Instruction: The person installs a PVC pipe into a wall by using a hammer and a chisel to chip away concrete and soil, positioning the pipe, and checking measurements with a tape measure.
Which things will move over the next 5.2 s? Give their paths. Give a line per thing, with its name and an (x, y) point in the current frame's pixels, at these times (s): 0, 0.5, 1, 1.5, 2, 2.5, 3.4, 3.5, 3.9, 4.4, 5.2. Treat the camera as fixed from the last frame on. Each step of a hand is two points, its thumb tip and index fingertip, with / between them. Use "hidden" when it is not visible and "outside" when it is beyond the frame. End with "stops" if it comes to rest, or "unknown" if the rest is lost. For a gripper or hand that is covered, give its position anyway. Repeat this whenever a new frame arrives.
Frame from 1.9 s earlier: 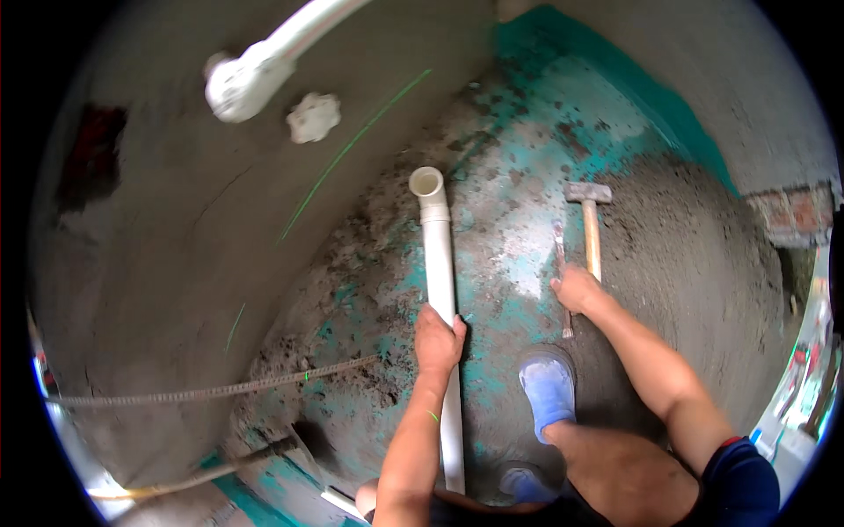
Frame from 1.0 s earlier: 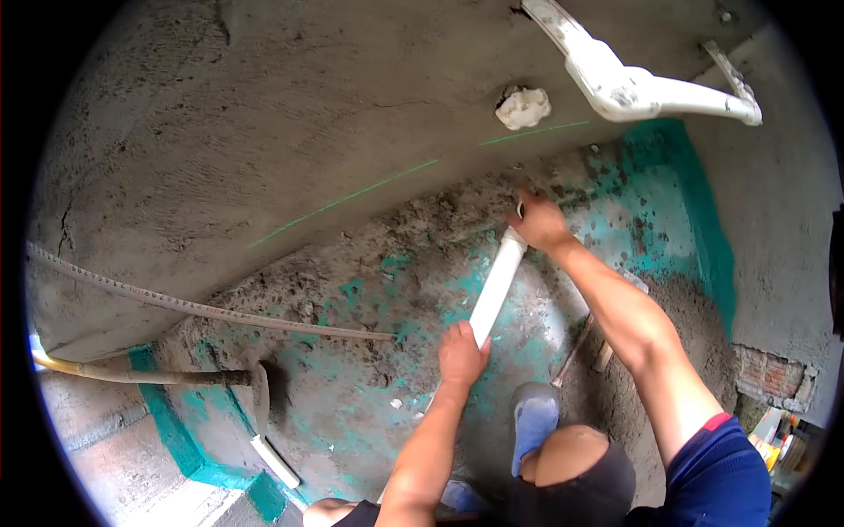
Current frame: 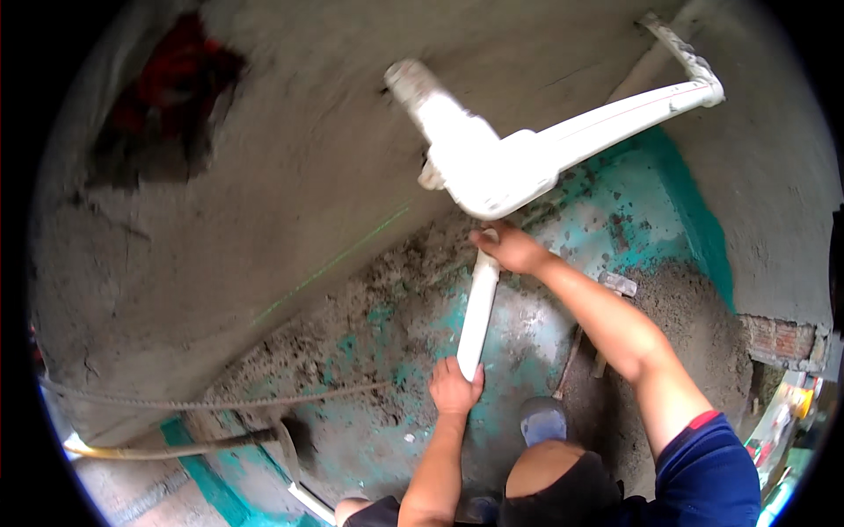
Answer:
extended tape measure: (211, 404) (211, 404) (211, 404) (211, 404) (211, 404) (201, 393) (410, 210) (405, 202) (392, 179) (371, 183) (334, 175)
left hand: (480, 366)/(458, 364) (475, 368)/(449, 366) (475, 352)/(451, 349) (472, 347)/(441, 342) (394, 375)/(387, 378) (265, 384)/(252, 374) (466, 227)/(459, 230) (468, 223)/(459, 227) (473, 216)/(463, 220) (484, 221)/(459, 225) (471, 221)/(447, 229)
right hand: (478, 242)/(490, 227) (544, 339)/(546, 343) (546, 387)/(549, 387) (541, 419)/(542, 416) (542, 436)/(541, 433) stops

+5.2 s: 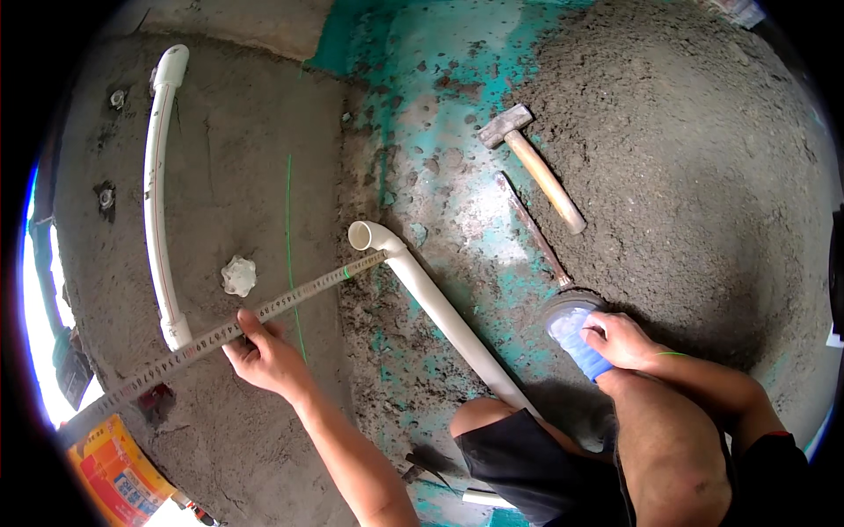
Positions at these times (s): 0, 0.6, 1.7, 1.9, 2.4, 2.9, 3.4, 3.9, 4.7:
white PVC pipe with elbow: (446, 318) (446, 318) (439, 317) (442, 316) (442, 314) (446, 311) (443, 303) (448, 294) (493, 261)
extended tape measure: (222, 335) (361, 478) (378, 495) stops
left hand: (237, 313)/(249, 318) (336, 489)/(346, 492) (464, 319)/(438, 326) (468, 318)/(441, 324) (468, 318)/(443, 324) (473, 317)/(446, 326) (469, 305)/(441, 324) (476, 302)/(449, 313) (523, 274)/(496, 282)
right hand: (585, 335)/(587, 328) (582, 333)/(583, 325) (580, 330)/(579, 321) (579, 327)/(581, 316) (576, 325)/(582, 324) (576, 321)/(587, 327) (578, 322)/(585, 320) (576, 310)/(594, 308) (562, 271)/(574, 266)

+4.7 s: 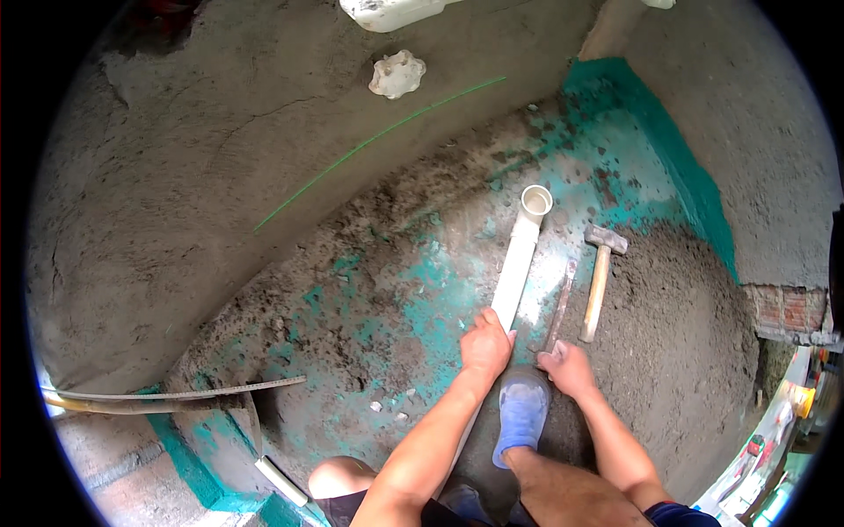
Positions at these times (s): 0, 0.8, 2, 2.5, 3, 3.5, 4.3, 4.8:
steel chisel: (559, 311) (523, 270) (520, 237) (529, 239) (523, 241) (517, 238) (515, 242) (497, 244)
wooden-handled club hammer: (600, 273) (601, 270) (628, 279) (628, 305) (639, 310) (607, 290) (606, 299) (585, 298)
left hand: (511, 332)/(486, 318) (537, 270)/(527, 260) (541, 224)/(535, 232) (545, 232)/(542, 236) (542, 234)/(541, 238) (536, 232)/(535, 236) (540, 234)/(533, 239) (528, 243)/(523, 244)
right hand: (544, 355)/(550, 358) (594, 278)/(611, 276) (620, 299)/(614, 293) (620, 310)/(608, 323) (620, 310)/(608, 323) (595, 301)/(589, 318) (598, 311)/(591, 327) (587, 309)/(579, 325)

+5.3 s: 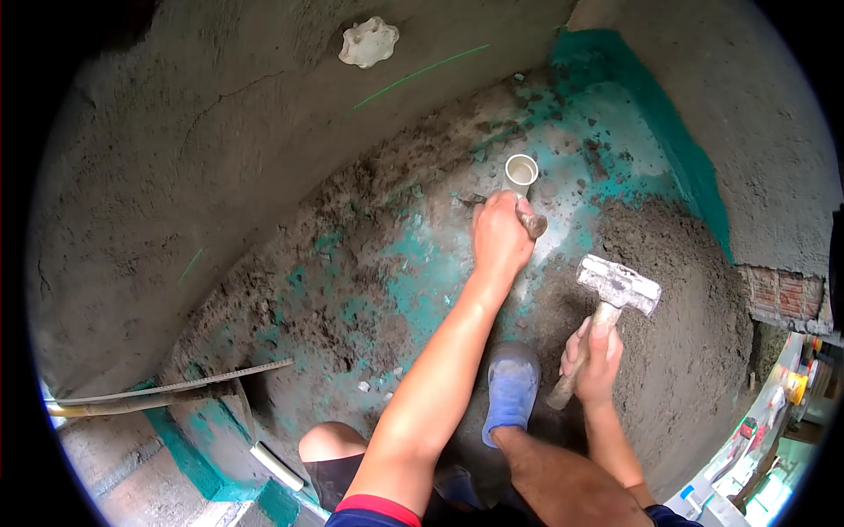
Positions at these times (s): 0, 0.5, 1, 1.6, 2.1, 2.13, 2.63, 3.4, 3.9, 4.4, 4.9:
steel chisel: (505, 213) (495, 208) (494, 204) (507, 239) (505, 208) (505, 206) (488, 211) (498, 232) (484, 220) (487, 217) (496, 220)
wooden-handled club hammer: (605, 316) (585, 284) (564, 270) (594, 324) (690, 324) (680, 326) (566, 274) (586, 324) (556, 271) (551, 297) (584, 321)
left hand: (525, 202)/(515, 210) (518, 196)/(507, 206) (520, 194)/(505, 204) (530, 238)/(521, 238) (522, 189)/(511, 200) (524, 188)/(513, 200) (515, 197)/(504, 207) (516, 221)/(506, 230) (507, 206)/(500, 217) (515, 208)/(504, 215) (525, 218)/(514, 223)
right hand: (604, 323)/(584, 335) (578, 297)/(571, 314) (582, 287)/(571, 298) (590, 330)/(577, 342) (652, 319)/(626, 314) (646, 319)/(622, 311) (562, 291)/(563, 308) (580, 331)/(570, 344) (547, 294)/(559, 287) (547, 314)/(553, 297) (576, 328)/(566, 339)

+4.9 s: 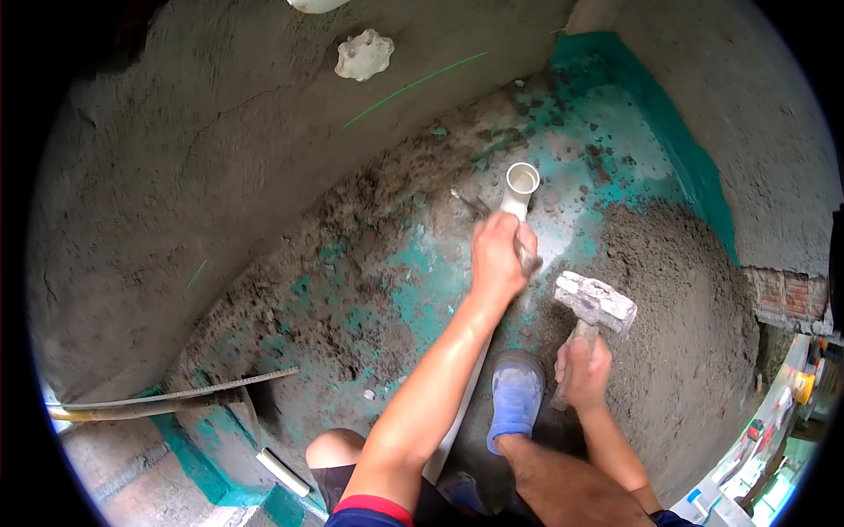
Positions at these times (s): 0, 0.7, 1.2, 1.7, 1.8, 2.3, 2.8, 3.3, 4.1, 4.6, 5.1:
steel chisel: (496, 229) (488, 224) (489, 227) (488, 224) (494, 227) (479, 233) (478, 248) (472, 261) (453, 264) (501, 261) (482, 257)
wooden-handled club hammer: (585, 329) (563, 291) (582, 338) (557, 302) (567, 321) (565, 314) (563, 342) (554, 350) (502, 396) (589, 424) (546, 342)
left hand: (525, 227)/(514, 232) (511, 216)/(501, 223) (511, 226)/(503, 232) (508, 213)/(497, 220) (511, 217)/(500, 224) (499, 245)/(490, 242) (499, 239)/(488, 246) (485, 243)/(479, 251) (472, 251)/(461, 260) (514, 250)/(507, 254) (497, 256)/(490, 259)
right hand: (577, 337)/(567, 348) (551, 301)/(556, 310) (558, 335)/(556, 334) (541, 315)/(544, 298) (541, 319)/(545, 305) (551, 321)/(550, 326) (547, 348)/(548, 342) (532, 363)/(544, 336) (503, 406)/(526, 374) (558, 402)/(569, 388) (538, 358)/(545, 343)

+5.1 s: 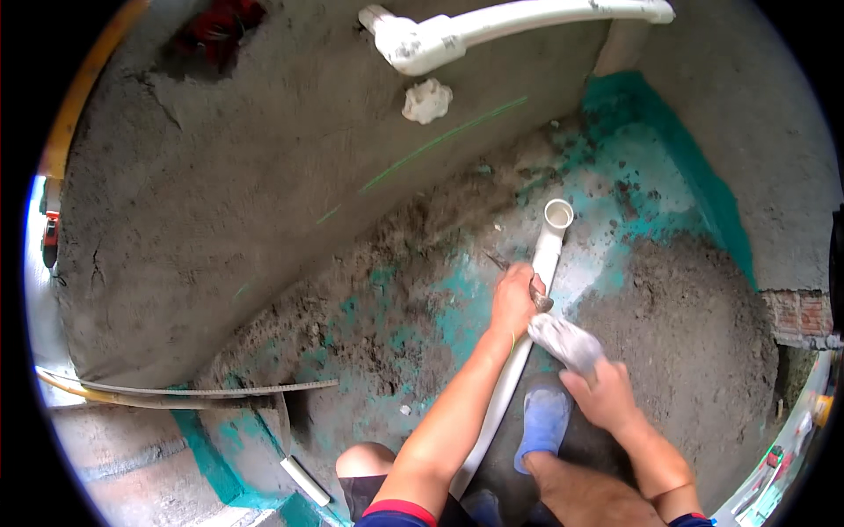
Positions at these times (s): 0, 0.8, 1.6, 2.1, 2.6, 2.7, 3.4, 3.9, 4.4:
steel chisel: (522, 283) (530, 270) (533, 260) (540, 264) (525, 269) (523, 271) (528, 277) (506, 270) (511, 272)
wooden-handled club hammer: (578, 361) (596, 322) (689, 395) (644, 358) (587, 326) (593, 345) (600, 369) (563, 364) (622, 410)
left hand: (535, 283)/(529, 286) (547, 254)/(539, 266) (549, 248)/(541, 257) (552, 254)/(545, 261) (540, 257)/(530, 264) (539, 261)/(530, 267) (537, 268)/(531, 273) (525, 288)/(522, 289) (525, 259)/(514, 268)
right hand: (569, 375)/(577, 362) (593, 349)/(595, 333) (641, 395)/(639, 348) (598, 362)/(605, 346) (575, 339)/(580, 347) (576, 353)/(578, 358) (565, 354)/(570, 332) (548, 372)/(563, 359) (568, 386)/(576, 374)

